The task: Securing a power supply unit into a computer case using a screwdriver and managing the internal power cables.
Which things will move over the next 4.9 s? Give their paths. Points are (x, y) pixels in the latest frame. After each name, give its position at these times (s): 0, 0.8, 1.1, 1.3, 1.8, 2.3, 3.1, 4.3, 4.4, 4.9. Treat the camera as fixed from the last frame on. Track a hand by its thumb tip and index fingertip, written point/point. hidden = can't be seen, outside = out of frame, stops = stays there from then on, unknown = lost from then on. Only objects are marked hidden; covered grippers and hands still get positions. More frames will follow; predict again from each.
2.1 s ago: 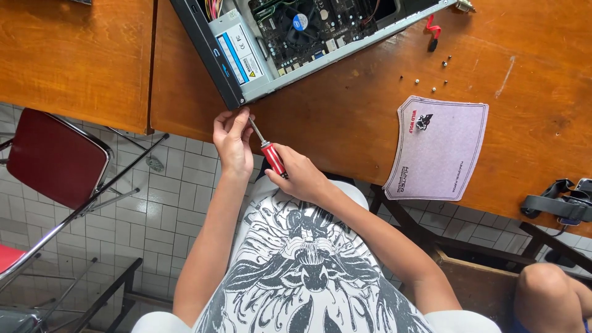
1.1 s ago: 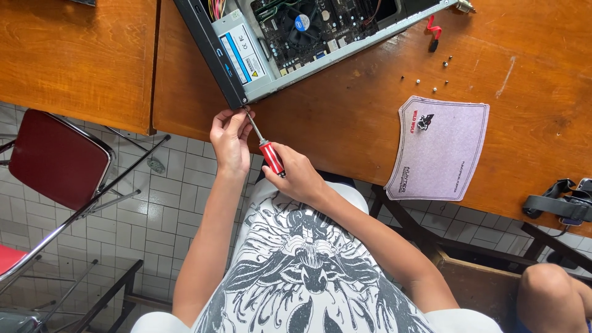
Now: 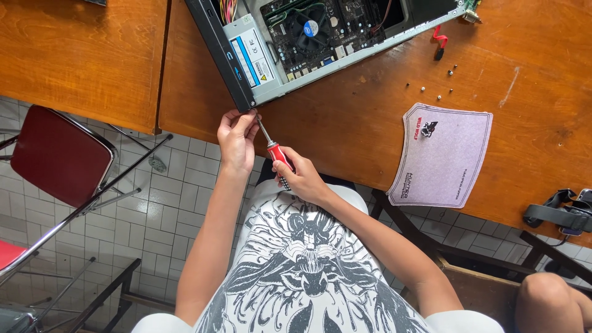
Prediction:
left hand: (253, 112)/(241, 111) (252, 112)/(240, 111) (251, 113)/(240, 111) (251, 113)/(241, 111) (256, 122)/(252, 117) (250, 111)/(256, 107) (251, 112)/(254, 108) (282, 150)/(278, 135) (284, 158)/(286, 137) (279, 152)/(276, 137)
right hand: (276, 162)/(270, 151) (270, 164)/(274, 145) (270, 165)/(276, 144) (267, 165)/(271, 146) (269, 162)/(276, 141) (274, 164)/(279, 143) (272, 164)/(277, 143) (272, 170)/(279, 160) stops

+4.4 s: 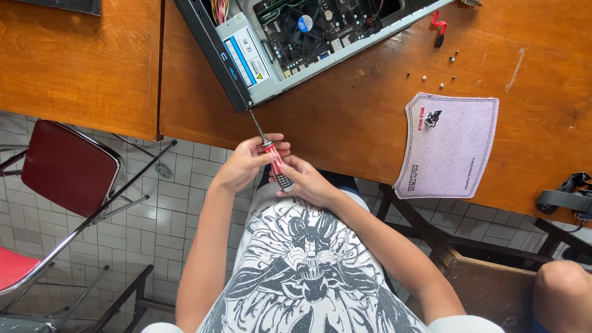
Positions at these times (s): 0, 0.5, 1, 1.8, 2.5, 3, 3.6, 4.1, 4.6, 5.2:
left hand: (284, 159)/(285, 138) (279, 153)/(275, 138) (281, 161)/(283, 137) (276, 160)/(279, 140) (281, 151)/(281, 138) (277, 154)/(279, 134) (276, 155)/(278, 134) (279, 149)/(277, 134) stops
right hand: (276, 165)/(274, 165) (277, 171)/(278, 162) (269, 173)/(277, 159) (271, 176)/(270, 167) (277, 173)/(274, 163) (278, 167)/(276, 157) (274, 173)/(280, 158) stops

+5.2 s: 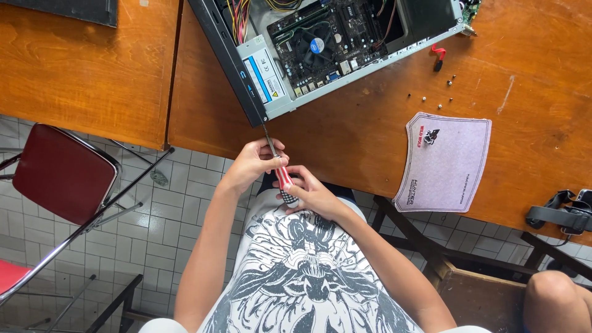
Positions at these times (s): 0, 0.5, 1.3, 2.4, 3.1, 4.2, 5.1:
red and white screwdriver: (280, 167) (283, 166) (284, 161) (284, 164) (293, 166) (388, 143) (295, 157)
open computer case: (308, 40) (308, 40) (308, 36) (306, 18) (306, 22) (311, 16) (312, 36)
left hand: (289, 163)/(286, 147) (280, 168)/(273, 154) (267, 126)/(279, 41) (270, 127)/(275, 55) (273, 127)/(278, 54) (264, 130)/(278, 98) (261, 129)/(267, 50)
right hand: (284, 187)/(281, 170) (281, 186)/(281, 166) (285, 178)/(290, 167) (286, 173)/(283, 166) (301, 165)/(289, 169) (383, 151)/(392, 146) (296, 169)/(296, 157)

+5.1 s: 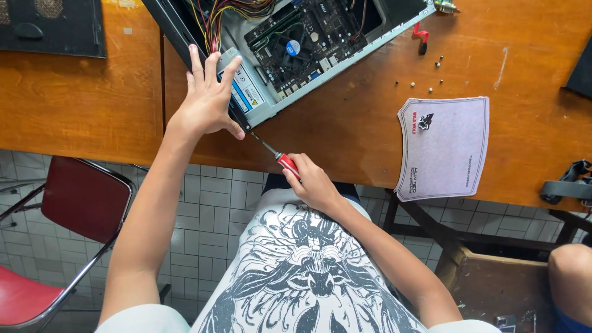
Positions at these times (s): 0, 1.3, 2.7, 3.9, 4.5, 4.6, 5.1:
right hand: (285, 171)/(285, 159) (278, 175)/(281, 162) (284, 176)/(284, 174) (301, 164)/(290, 167) (306, 169)/(299, 171) (305, 169)/(299, 170) (300, 164)/(293, 166)

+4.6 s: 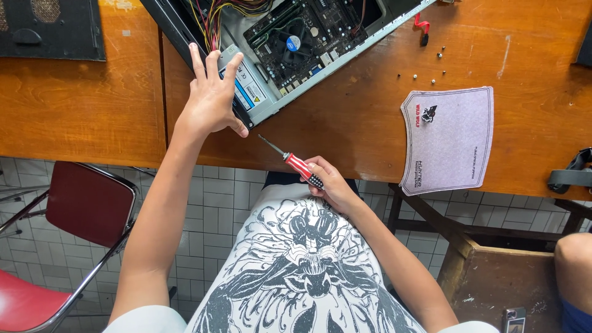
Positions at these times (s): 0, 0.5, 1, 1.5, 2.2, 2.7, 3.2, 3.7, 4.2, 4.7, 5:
red and white screwdriver: (291, 161) (287, 156) (284, 157) (280, 163) (275, 167) (280, 164) (382, 140) (453, 140) (466, 138) stops
open computer case: (282, 37) (282, 38) (281, 36) (281, 41) (281, 41) (282, 38) (282, 30) (278, 21) (276, 13) (275, 23) (270, 29)
left hand: (249, 136)/(239, 56) (249, 135)/(239, 56) (249, 135)/(239, 57) (250, 135)/(241, 58) (256, 136)/(242, 59) (261, 134)/(244, 57) (259, 136)/(242, 57) (250, 138)/(239, 61) (249, 131)/(240, 60) (257, 114)/(235, 72) (232, 108)/(221, 79)
right hand: (309, 166)/(303, 167) (305, 161)/(298, 163) (295, 169)/(290, 166) (291, 176)/(287, 174) (284, 176)/(276, 178) (290, 167)/(280, 175) (377, 155)/(380, 150) (443, 154)/(461, 145) outside (409, 46)/(418, 20) (393, 87)/(401, 68)

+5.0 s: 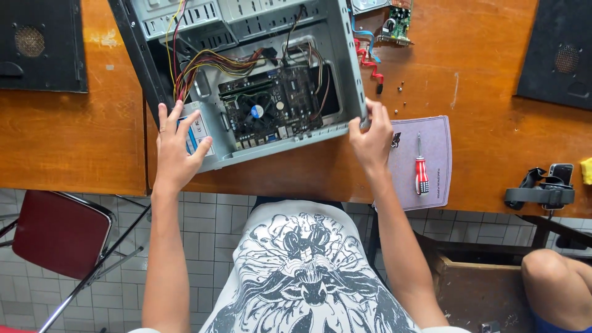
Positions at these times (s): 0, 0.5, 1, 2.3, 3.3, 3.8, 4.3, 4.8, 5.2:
open computer case: (245, 70) (237, 80) (237, 77) (234, 88) (242, 117) (261, 112) (284, 109) (288, 108) (289, 107)
multicolored power cable bundle: (204, 59) (204, 59) (204, 59) (204, 59) (204, 59) (204, 59) (204, 59) (330, 45) (344, 43)
left hand: (210, 138)/(201, 113) (183, 141)/(182, 121) (250, 185)/(221, 189) (253, 193)/(250, 202) (214, 200)/(202, 199) (194, 162)/(185, 163) (203, 126)/(196, 128) (202, 124)/(200, 128) (198, 122)/(177, 92)
right hand: (357, 119)/(363, 103) (331, 151)/(342, 147) (345, 66)/(342, 66) (332, 1)/outside (362, 132)/(375, 113) (361, 187)/(385, 164) (357, 202)/(380, 197) (390, 132)/(395, 130) (393, 137)/(393, 124)

